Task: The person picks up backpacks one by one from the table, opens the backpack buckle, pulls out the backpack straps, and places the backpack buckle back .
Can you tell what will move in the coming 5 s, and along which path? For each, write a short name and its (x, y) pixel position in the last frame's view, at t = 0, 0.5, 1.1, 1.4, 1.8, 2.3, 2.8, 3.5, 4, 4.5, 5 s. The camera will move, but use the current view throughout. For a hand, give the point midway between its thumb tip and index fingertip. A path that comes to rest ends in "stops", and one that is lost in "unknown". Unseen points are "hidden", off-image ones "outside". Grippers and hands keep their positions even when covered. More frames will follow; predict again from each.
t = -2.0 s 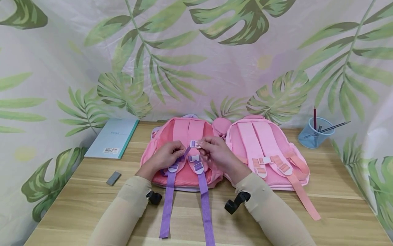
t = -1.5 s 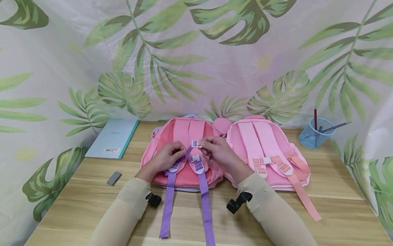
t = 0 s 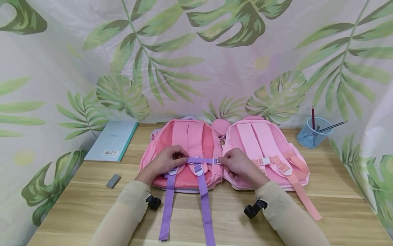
left hand: (181, 158) (182, 158) (184, 155) (191, 153) (205, 152) (225, 153) (240, 155) (251, 158) (253, 162) stops
right hand: (214, 163) (214, 164) (221, 157) (231, 155) (246, 154) (259, 155) (265, 156) (263, 159) stops

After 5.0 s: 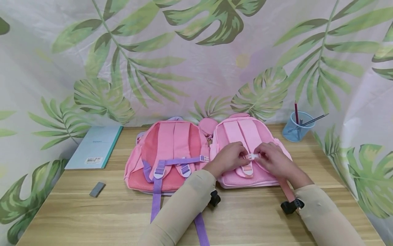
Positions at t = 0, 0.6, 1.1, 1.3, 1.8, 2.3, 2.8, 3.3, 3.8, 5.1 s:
peach backpack chest strap with buckle: (249, 156) (250, 157) (249, 157) (249, 157) (249, 156) (249, 156) (249, 156) (248, 152) (247, 148) (247, 144)
left hand: (240, 159) (241, 159) (240, 158) (240, 158) (240, 158) (240, 158) (240, 157) (239, 153) (237, 149) (237, 147)
right hand: (247, 156) (244, 157) (247, 156) (248, 154) (253, 151) (255, 154) (253, 154) (246, 156) (243, 154) (246, 145)

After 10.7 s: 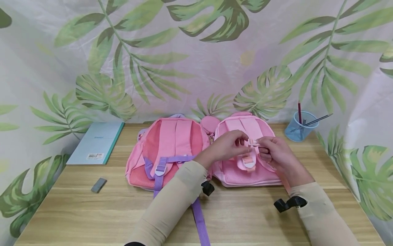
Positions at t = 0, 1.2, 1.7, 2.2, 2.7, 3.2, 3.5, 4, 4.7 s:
left hand: (242, 146) (243, 142) (243, 143) (243, 141) (243, 142) (243, 143) (243, 145) (243, 150) (241, 155)

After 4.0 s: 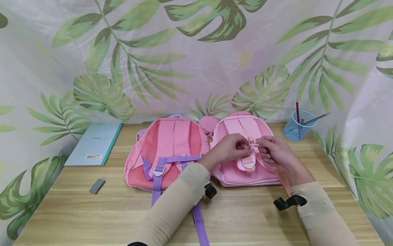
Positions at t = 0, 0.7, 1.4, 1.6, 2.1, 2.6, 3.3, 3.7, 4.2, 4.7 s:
left hand: (241, 149) (239, 155) (240, 152) (243, 144) (244, 141) (244, 142) (244, 142) stops

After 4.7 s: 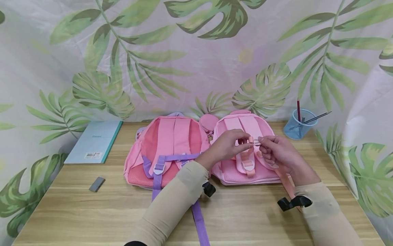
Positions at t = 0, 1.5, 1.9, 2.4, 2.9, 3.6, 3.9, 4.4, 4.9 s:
left hand: (243, 144) (241, 157) (242, 154) (248, 137) (247, 135) (246, 137) (246, 139) (248, 140) (245, 144)
right hand: (251, 143) (256, 137) (257, 136) (256, 139) (251, 138) (249, 138) (251, 140) (251, 140) (254, 137)

